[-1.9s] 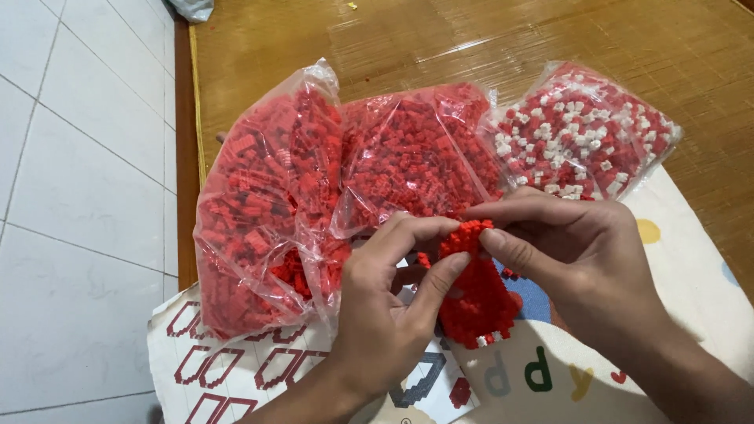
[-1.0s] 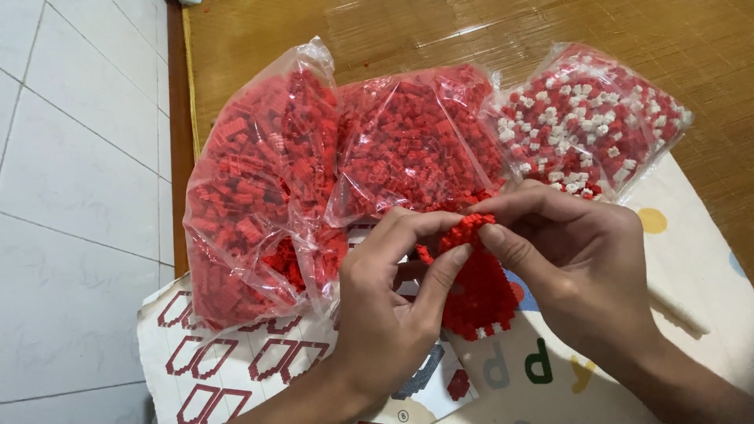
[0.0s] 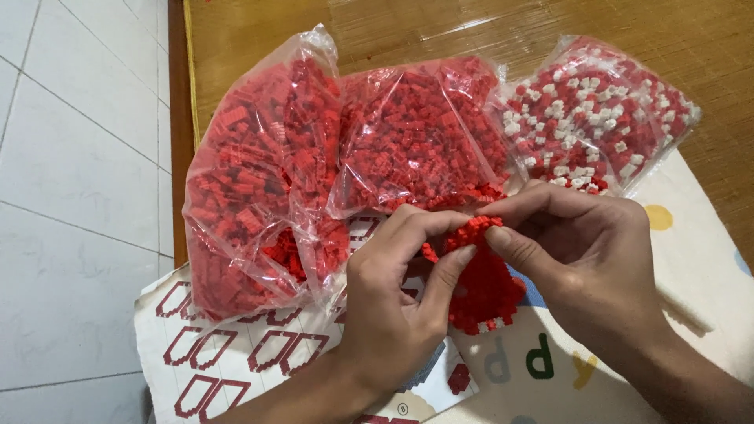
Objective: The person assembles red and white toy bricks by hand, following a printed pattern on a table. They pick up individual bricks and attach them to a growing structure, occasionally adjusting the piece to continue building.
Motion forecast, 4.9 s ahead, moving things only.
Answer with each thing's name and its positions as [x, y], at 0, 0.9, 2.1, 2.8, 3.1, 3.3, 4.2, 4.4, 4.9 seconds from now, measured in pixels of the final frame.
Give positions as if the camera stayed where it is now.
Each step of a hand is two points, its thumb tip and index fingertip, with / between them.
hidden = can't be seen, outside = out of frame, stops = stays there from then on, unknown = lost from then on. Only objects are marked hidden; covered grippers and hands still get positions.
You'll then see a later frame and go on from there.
flat red brick panel: [472, 231] [457, 238] outside outside outside outside outside outside [482, 271]
small red brick: hidden hidden hidden hidden [532, 245] [541, 229] [699, 191] hidden hidden
left hand: [469, 243]/[474, 221] [471, 248]/[476, 221] [558, 400]/[539, 368] [532, 268]/[521, 249] [539, 260]/[542, 244] [553, 244]/[548, 220] [615, 377]/[618, 350] [585, 238]/[534, 199] [465, 170]/[439, 126]
right hand: [486, 232]/[485, 224] [483, 238]/[485, 222] [564, 308]/[556, 297] [542, 257]/[537, 247] [547, 241]/[532, 238] [556, 223]/[543, 216] [670, 201]/[696, 190] [624, 204]/[639, 176] [518, 169]/[519, 142]

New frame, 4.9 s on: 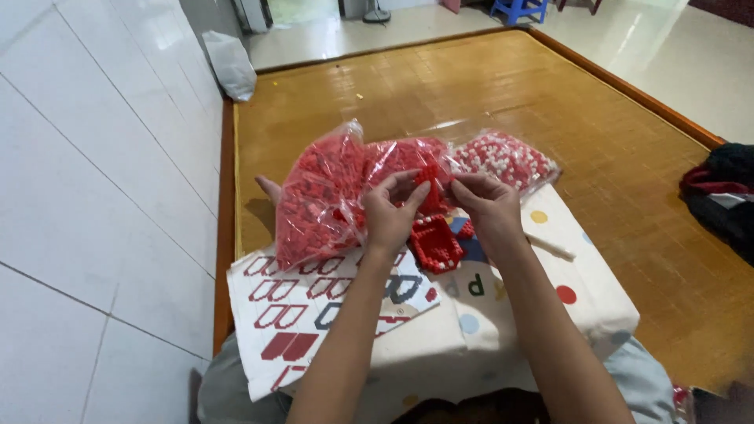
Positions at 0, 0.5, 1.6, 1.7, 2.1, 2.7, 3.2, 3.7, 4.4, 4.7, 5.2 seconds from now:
right hand: [453, 185]/[454, 175] [445, 192]/[448, 181] [441, 193]/[445, 185] stops

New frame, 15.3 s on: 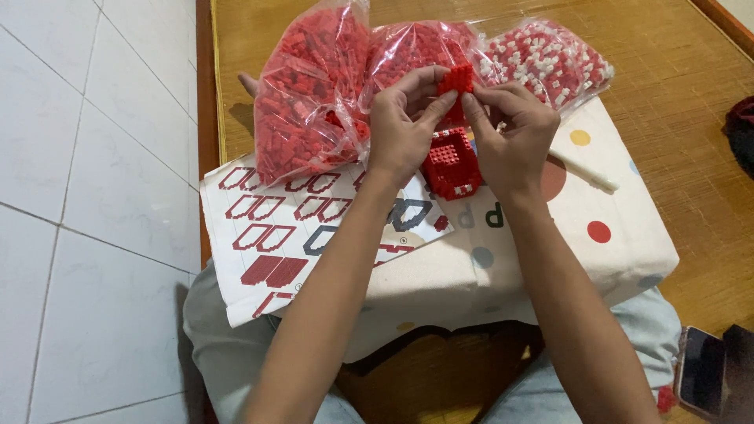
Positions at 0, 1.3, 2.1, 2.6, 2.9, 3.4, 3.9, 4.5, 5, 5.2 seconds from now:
flat red brick panel: [456, 88] [457, 87] [471, 100] [470, 96] [471, 100] [456, 84] [458, 86] [459, 83] [462, 90] [463, 88]
left hand: [455, 98]/[454, 75] [457, 91]/[457, 68] [468, 105]/[468, 82] [465, 103]/[461, 77] [466, 106]/[464, 83] [450, 81]/[447, 65] [460, 78]/[448, 60] [460, 89]/[446, 51] [465, 99]/[455, 66] [465, 97]/[454, 67]
right hand: [465, 94]/[468, 86] [462, 94]/[468, 90] [466, 106]/[476, 109] [465, 100]/[473, 109] [464, 102]/[477, 109] [517, 103]/[515, 97] [519, 141]/[521, 137] [473, 109]/[470, 100] [474, 110]/[473, 98] [480, 106]/[475, 96]

